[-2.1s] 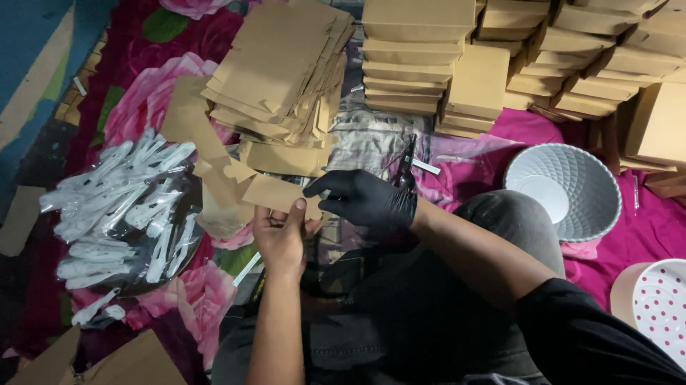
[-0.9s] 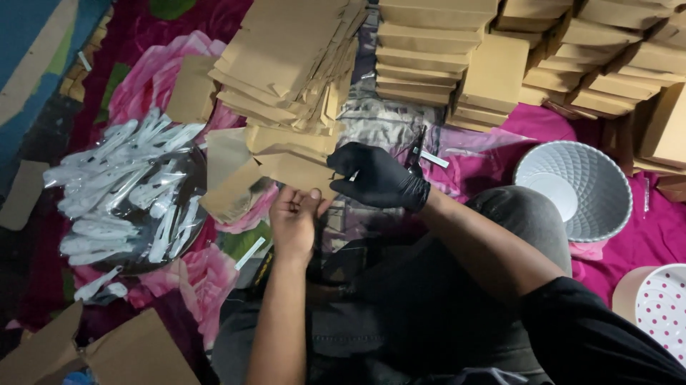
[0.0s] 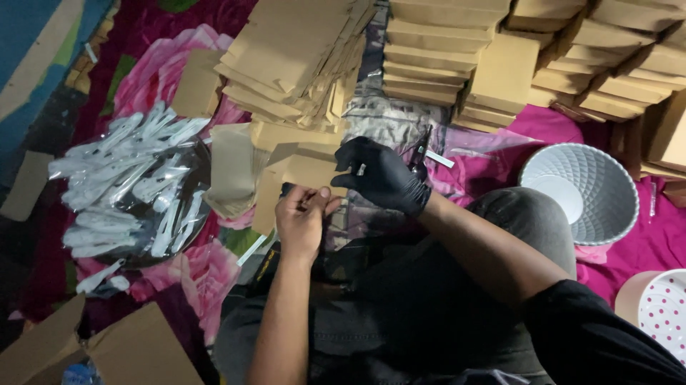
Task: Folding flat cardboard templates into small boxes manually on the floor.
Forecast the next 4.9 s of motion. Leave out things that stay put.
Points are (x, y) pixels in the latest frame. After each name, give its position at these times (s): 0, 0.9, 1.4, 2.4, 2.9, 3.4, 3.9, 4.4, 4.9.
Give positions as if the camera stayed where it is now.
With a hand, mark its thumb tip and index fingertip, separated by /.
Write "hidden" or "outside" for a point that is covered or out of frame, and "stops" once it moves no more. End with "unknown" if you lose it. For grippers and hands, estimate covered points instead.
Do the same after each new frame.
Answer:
brown cardboard box template: (298, 173) (315, 149) (336, 113) (324, 157) (329, 194) (334, 196) (339, 194) (329, 202) (328, 200)
left hand: (324, 191)/(323, 184) (343, 201)/(348, 182) (346, 199)/(345, 183) (323, 186)/(319, 183) (319, 189)/(313, 181) (327, 192)/(315, 178) (335, 198)/(325, 192) (318, 193)/(317, 194) (312, 196)/(313, 189)
right hand: (332, 180)/(341, 168) (331, 168)/(354, 125) (370, 112)/(367, 127) (337, 163)/(336, 165) (333, 202)/(316, 177) (332, 192)/(319, 171) (342, 173)/(332, 168) (339, 180)/(321, 182) (343, 182)/(326, 185)

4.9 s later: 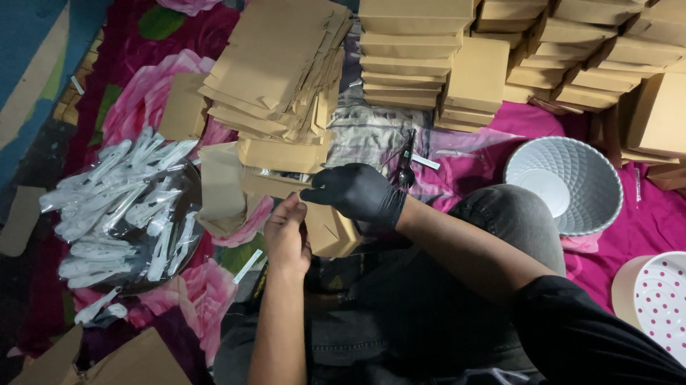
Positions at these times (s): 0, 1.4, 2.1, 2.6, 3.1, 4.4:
brown cardboard box template: (314, 210) (290, 197) stops
left hand: (299, 207)/(299, 199) (313, 198)/(316, 205) (312, 198)/(307, 198) (312, 200)/(311, 201) (314, 200)/(307, 198) (314, 202)/(307, 218)
right hand: (326, 191)/(309, 195) (316, 195)/(316, 181) (316, 198)/(318, 180) (318, 201)/(320, 181) (317, 197)/(319, 181) (319, 195)/(319, 175)

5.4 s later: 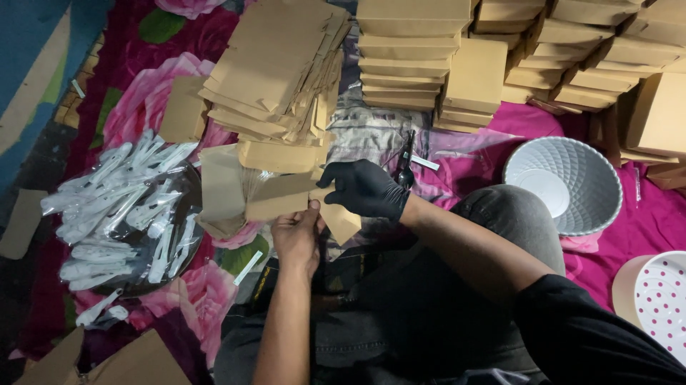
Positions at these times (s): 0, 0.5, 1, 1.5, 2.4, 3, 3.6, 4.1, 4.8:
brown cardboard box template: (298, 199) (298, 199) (301, 200) (288, 170) (306, 148) (268, 199) (270, 197) (253, 205) (286, 198)
left hand: (313, 201)/(313, 205) (311, 197)/(303, 205) (314, 200)/(305, 199) (339, 212)/(346, 207) (323, 209)/(326, 200) (209, 218)/(219, 206) (237, 204)/(235, 196) (271, 200)/(260, 193) (288, 200)/(295, 201)
right hand: (326, 202)/(325, 187) (323, 204)/(319, 188) (333, 194)/(321, 185) (340, 141)/(325, 149) (341, 164)/(342, 133) (327, 205)/(309, 195) (341, 195)/(317, 179) (333, 193)/(313, 169) (320, 203)/(312, 185)

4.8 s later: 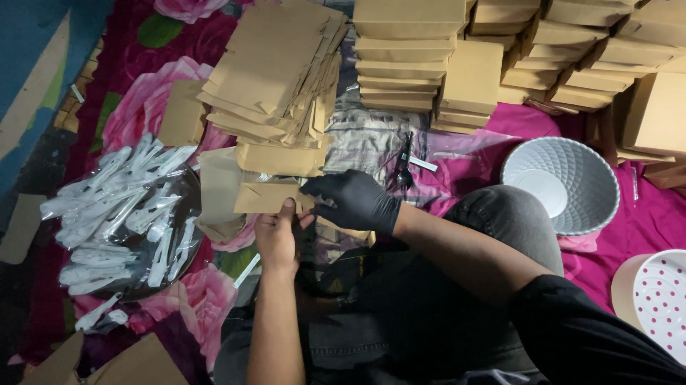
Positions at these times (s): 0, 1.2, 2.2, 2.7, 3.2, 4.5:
brown cardboard box template: (285, 200) (299, 194) (292, 192) (297, 197) (292, 191) (300, 192)
left hand: (287, 201)/(294, 202) (302, 206)/(296, 193) (309, 208)/(303, 204) (308, 205)/(302, 209) (304, 206)/(302, 200) (307, 207)/(309, 203)
right hand: (319, 205)/(311, 187) (316, 200)/(317, 190) (315, 197)/(317, 188) (323, 195)/(319, 184) (320, 191)/(320, 180) (321, 188)/(318, 178)

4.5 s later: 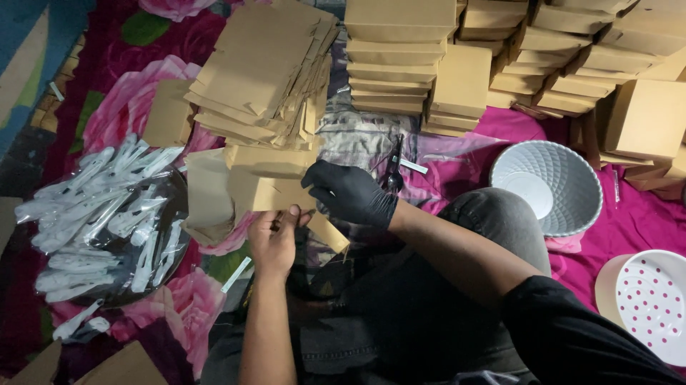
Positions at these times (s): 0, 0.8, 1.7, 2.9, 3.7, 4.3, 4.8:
brown cardboard box template: (289, 195) (262, 197) (246, 194) (252, 198) (259, 191) (267, 193) (273, 186)
left hand: (296, 209)/(298, 206) (249, 198)/(241, 202) (268, 193)/(258, 186) (283, 199)/(268, 196) (294, 198)/(287, 193) (301, 201)/(289, 184) (300, 193)/(293, 191)
right hand: (311, 191)/(308, 180) (311, 231)/(306, 178) (298, 211)/(287, 171) (301, 204)/(294, 181) (306, 202)/(307, 190) (314, 188)/(325, 196) (332, 168)/(327, 170)

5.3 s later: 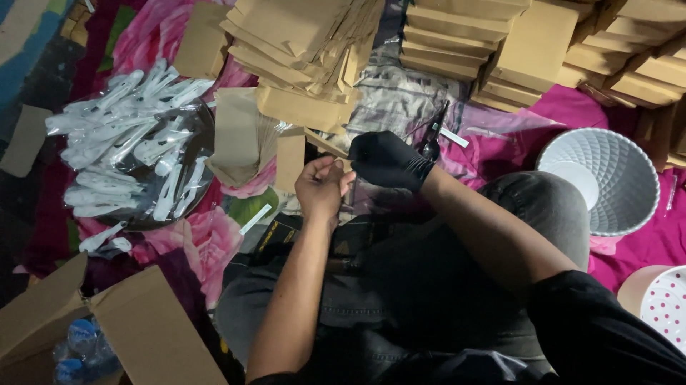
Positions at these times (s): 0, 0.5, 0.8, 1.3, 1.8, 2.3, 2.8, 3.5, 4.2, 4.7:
left hand: (338, 164)/(333, 161) (342, 168)/(340, 165) (339, 167)/(337, 165) (343, 174)/(341, 169) (344, 176)/(344, 171) (344, 177)/(345, 170) (343, 176)/(343, 169) (344, 178)/(348, 167) (344, 173)/(346, 180) (344, 174)/(342, 179)

